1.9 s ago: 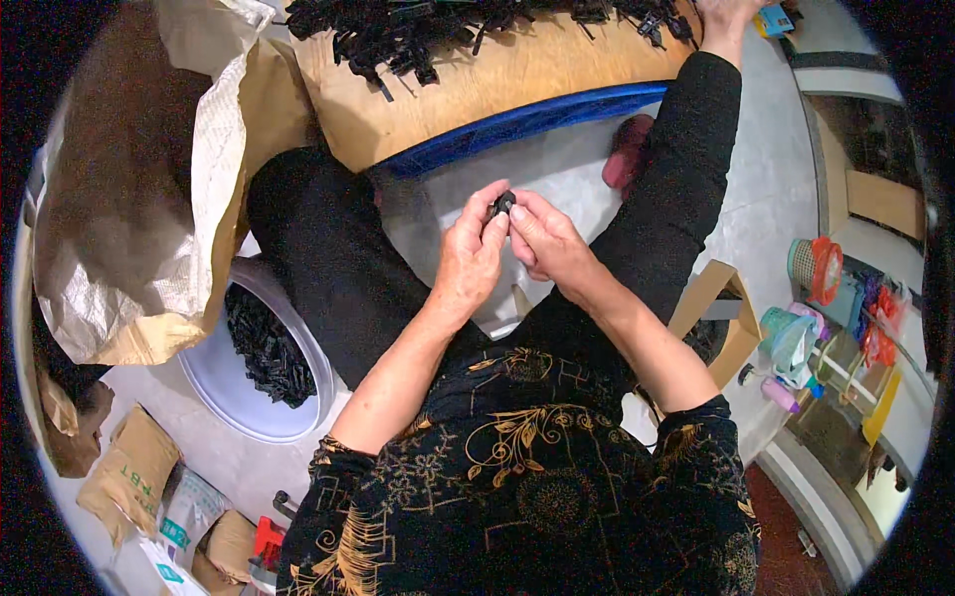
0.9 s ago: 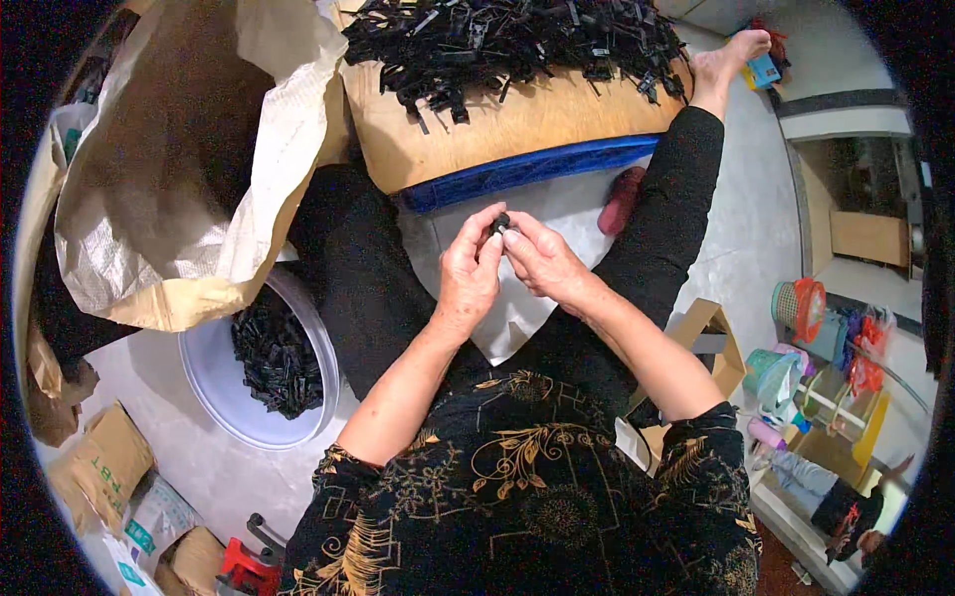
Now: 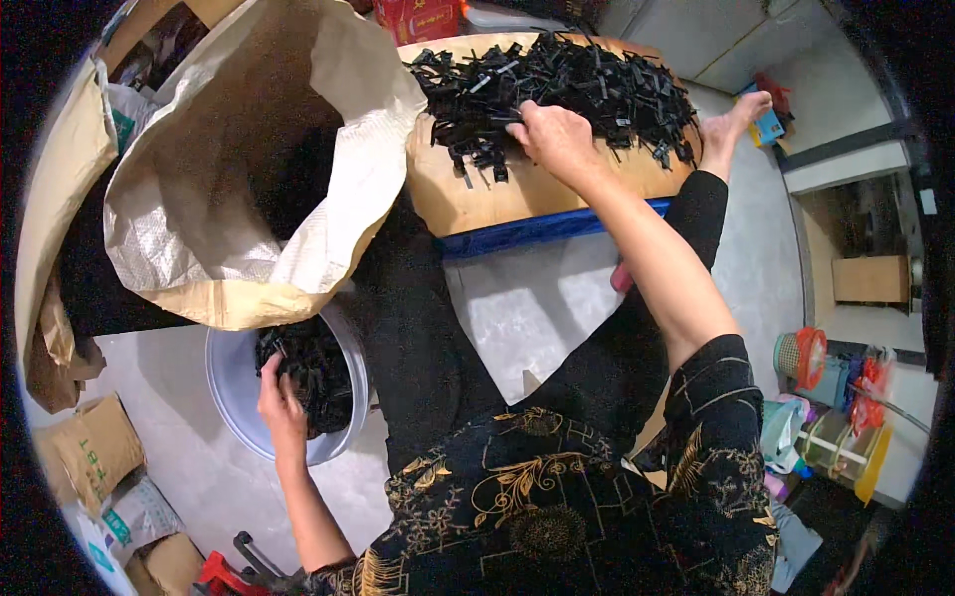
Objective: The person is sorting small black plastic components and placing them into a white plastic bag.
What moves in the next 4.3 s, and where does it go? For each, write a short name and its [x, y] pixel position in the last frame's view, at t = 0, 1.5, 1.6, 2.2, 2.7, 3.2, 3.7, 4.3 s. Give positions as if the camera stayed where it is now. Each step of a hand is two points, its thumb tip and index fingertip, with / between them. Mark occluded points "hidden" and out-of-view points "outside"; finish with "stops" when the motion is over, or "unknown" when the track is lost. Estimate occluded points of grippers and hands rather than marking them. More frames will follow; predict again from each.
small metal trimming blade: [510, 121] [517, 122] [523, 118] [553, 234] [553, 254] [547, 254] [543, 253] [588, 253]
small black plastic component: hidden hidden hidden [521, 220] [538, 245] [542, 248] stops
left hand: [285, 376]/[277, 356] [531, 251]/[528, 240] [531, 248]/[528, 239] [523, 222]/[525, 209] [547, 257]/[537, 229] [546, 262]/[548, 237] [537, 264]/[543, 240] [536, 257]/[536, 233]
right hand: [514, 126]/[532, 120] [510, 129]/[525, 133] [517, 127]/[526, 129] [551, 239]/[542, 241] [571, 249]/[552, 241] [552, 257]/[544, 240] [543, 255]/[537, 243] [577, 264]/[570, 263]

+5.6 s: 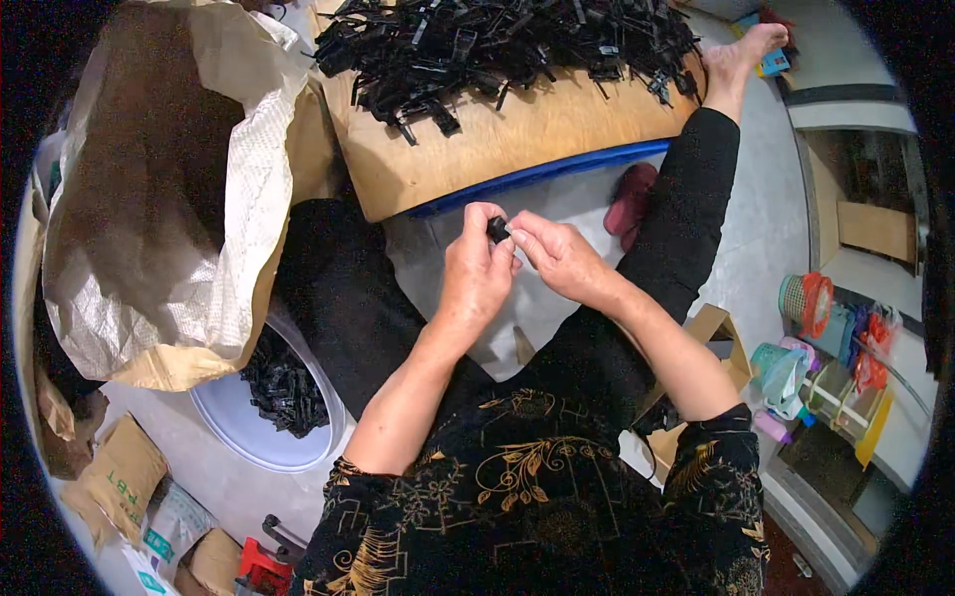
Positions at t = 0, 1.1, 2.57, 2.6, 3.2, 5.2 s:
small metal trimming blade: [510, 228] [497, 118] hidden hidden [534, 234] [528, 223]
small black plastic component: [497, 229] [463, 244] [506, 286] [505, 285] [509, 256] hidden
small black plastic component: hidden [489, 130] [528, 229] [526, 227] [521, 229] [524, 218]
left hand: [512, 244]/[504, 223] [456, 199]/[462, 197] [539, 240]/[538, 215] [539, 241]/[534, 211] [535, 244]/[522, 215] [524, 236]/[522, 202]
right hand: [514, 236]/[514, 242] [498, 142]/[494, 115] [562, 233]/[556, 206] [563, 233]/[558, 207] [540, 243]/[539, 239] [540, 224]/[519, 219]

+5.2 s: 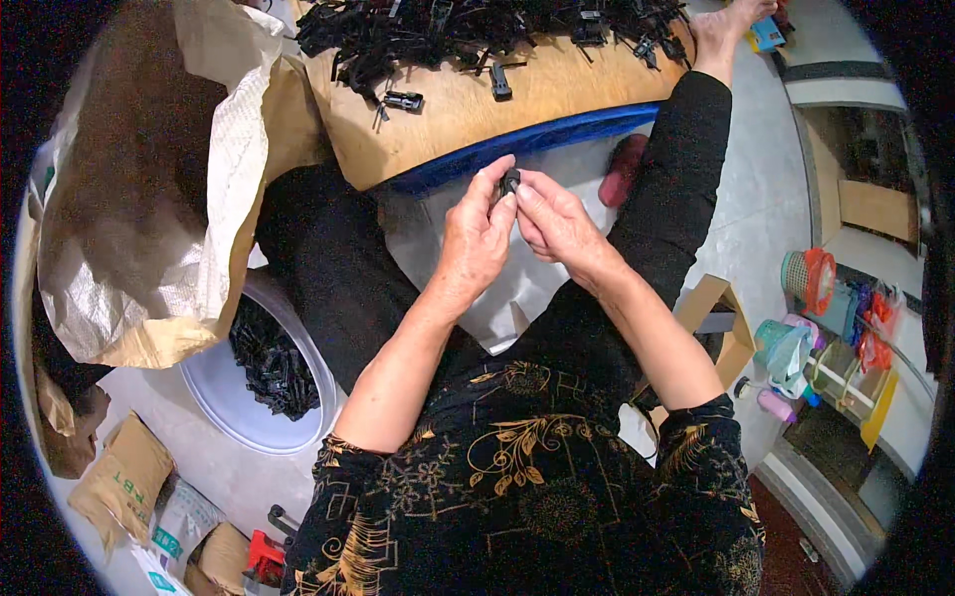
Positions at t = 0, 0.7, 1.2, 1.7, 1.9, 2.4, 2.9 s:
small metal trimming blade: [513, 186] hidden hidden hidden hidden [518, 220] [502, 209]
small black plastic component: [509, 182] [462, 189] hidden hidden hidden hidden hidden
small black plastic component: [500, 82] [500, 82] [511, 80] [511, 279] [527, 299] [507, 220] [487, 209]
left hand: [510, 200]/[508, 166] [465, 211]/[460, 166] [254, 374]/[234, 352] [480, 227]/[507, 214] [500, 243]/[534, 243] [513, 230]/[507, 197] [500, 220]/[502, 194]
right hand: [525, 186]/[504, 183] [503, 170]/[499, 170] [500, 90]/[522, 76] [543, 246]/[523, 225] [558, 263]/[531, 243] [528, 220]/[512, 199] [504, 214]/[493, 195]

